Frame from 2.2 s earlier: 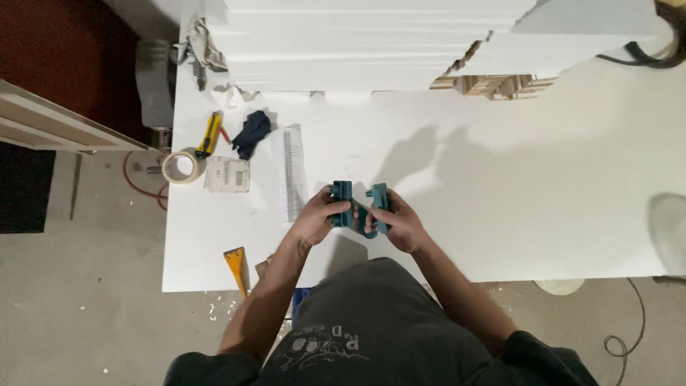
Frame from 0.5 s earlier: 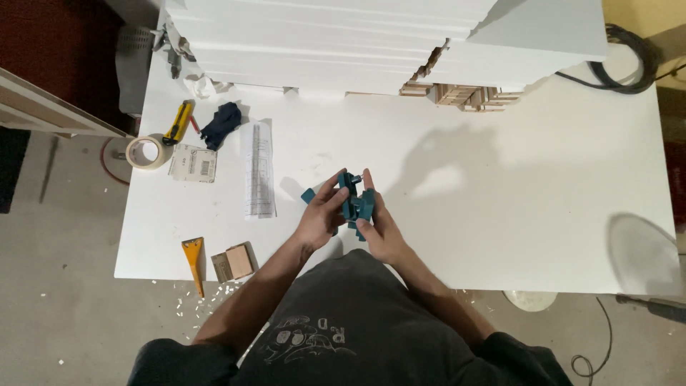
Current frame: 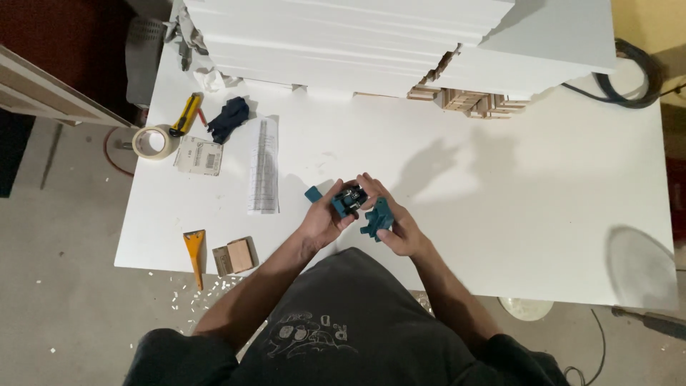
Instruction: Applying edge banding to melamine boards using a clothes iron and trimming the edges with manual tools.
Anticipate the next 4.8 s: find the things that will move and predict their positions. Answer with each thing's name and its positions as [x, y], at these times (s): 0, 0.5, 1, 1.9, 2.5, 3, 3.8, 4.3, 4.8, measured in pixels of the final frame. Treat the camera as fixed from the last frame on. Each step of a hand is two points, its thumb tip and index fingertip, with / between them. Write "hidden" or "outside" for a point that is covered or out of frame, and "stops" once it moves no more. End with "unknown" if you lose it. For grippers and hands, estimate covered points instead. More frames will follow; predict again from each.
teal edge trimmer half: [349, 199] [363, 195] [342, 198] [346, 200] [350, 206] [351, 210] [263, 229] [172, 205] [152, 204]
teal edge trimmer half with pegs: [378, 219] [400, 199] [369, 210] [376, 204] [376, 205] [374, 206] [280, 227] [185, 204] [164, 204]
teal end cutter with handle: [315, 196] [315, 196] [315, 196] [315, 196] [315, 196] [315, 196] [315, 196] [314, 211] [213, 205]
left hand: [340, 179]/[357, 180] [357, 195]/[357, 190] [327, 177]/[363, 193] [326, 176]/[360, 201] [334, 183]/[363, 205] [340, 192]/[366, 211] [289, 225]/[273, 224] [192, 215]/[170, 208] [169, 210]/[148, 211]
right hand: [374, 232]/[359, 207] [414, 198]/[387, 188] [364, 210]/[369, 184] [373, 201]/[373, 190] [375, 200]/[372, 191] [370, 204]/[369, 195] [365, 221]/[366, 228] [342, 223]/[332, 211] [229, 226]/[229, 212]

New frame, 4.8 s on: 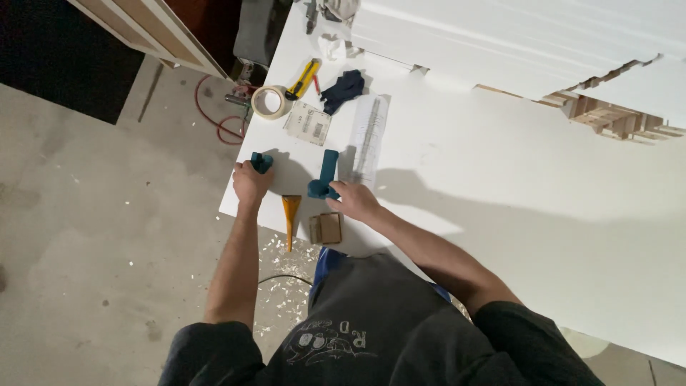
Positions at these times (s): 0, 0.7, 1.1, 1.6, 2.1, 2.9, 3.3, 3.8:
orange scraper: [290, 216] [287, 202] [279, 197] stops
small wooden block: [330, 227] [328, 228] [329, 228] [385, 200] [404, 225] [350, 224] [331, 215] [327, 211]
small folded sandpaper piece: [316, 229] [316, 229] [316, 223] [345, 206] [395, 213] [355, 222] [327, 207] [312, 203]
left hand: [271, 170]/[252, 166] [291, 219]/[280, 209] [324, 225]/[315, 222] [342, 204]/[335, 196] [376, 208]/[377, 202] [342, 216]/[331, 207] [321, 211]/[309, 206] [307, 119]/[315, 108]
right hand: [328, 199]/[330, 185] [334, 248]/[318, 218] [342, 241]/[322, 215] [376, 213]/[384, 187] [389, 238]/[408, 205] [357, 223]/[362, 222] [344, 218]/[357, 221] [367, 181]/[374, 187]

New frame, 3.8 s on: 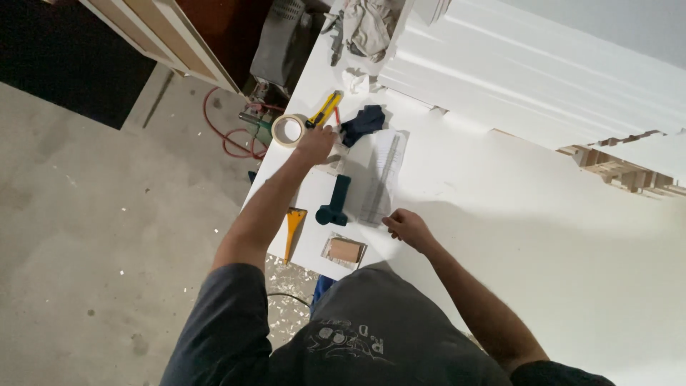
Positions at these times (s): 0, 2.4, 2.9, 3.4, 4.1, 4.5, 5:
sandpaper sheet with barcode: [333, 159] [345, 137] outside outside outside hidden hidden
left hand: [325, 152]/[333, 141] [340, 149]/[338, 135] outside outside outside [330, 99]/[330, 87] [327, 208]/[320, 218]

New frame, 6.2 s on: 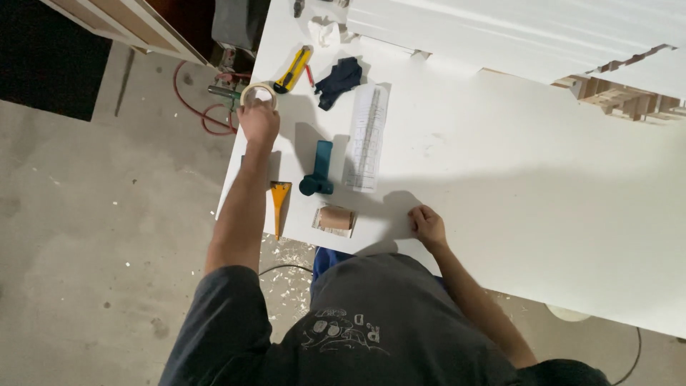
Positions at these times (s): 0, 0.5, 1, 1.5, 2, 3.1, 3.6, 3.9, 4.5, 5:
masking tape roll: [258, 98] [277, 135] stops
printed paper sheet: [367, 137] [367, 137] [384, 135] [376, 246] [425, 259] hidden hidden hidden hidden hidden
dark blue cloth: [339, 81] [339, 81] [339, 81] [339, 81] [339, 81] [339, 81] [339, 81] [339, 81] [341, 88] [451, 266]
left hand: [275, 113]/[270, 109] [290, 153]/[288, 146] [316, 213]/[314, 208] [367, 246]/[361, 215] [408, 266]/[412, 254] [408, 305]/[403, 266] [303, 240]/[299, 244] [253, 219]/[256, 237] [260, 230]/[271, 225] [278, 206]/[280, 205]
right hand: [414, 209]/[410, 214] [372, 194]/[385, 191] [381, 166]/[387, 169] [397, 241]/[388, 240] [397, 255]/[393, 244] [395, 239]/[372, 258] [287, 263]/[285, 262] [314, 235]/[319, 231] [329, 80]/[343, 64] [435, 267]/[447, 266]

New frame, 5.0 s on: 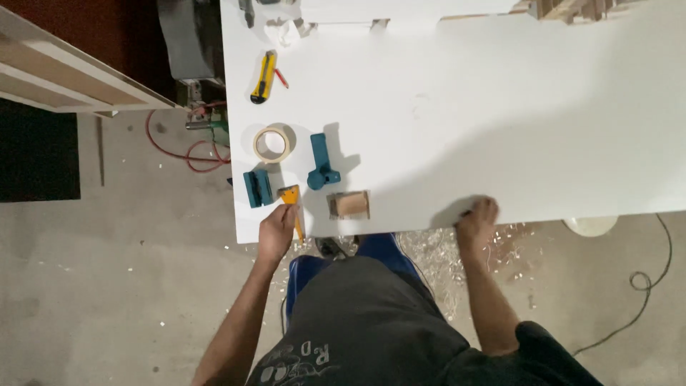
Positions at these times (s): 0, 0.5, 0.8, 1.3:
dark blue cloth: [475, 213] [377, 167] [381, 117] [516, 197]
left hand: [296, 209]/[297, 208] [348, 223]/[354, 208] [349, 217]/[350, 211] [347, 216]/[350, 211]
right hand: [460, 220]/[470, 214] [370, 177]/[367, 165] [372, 127]/[375, 107] [525, 196]/[517, 192]

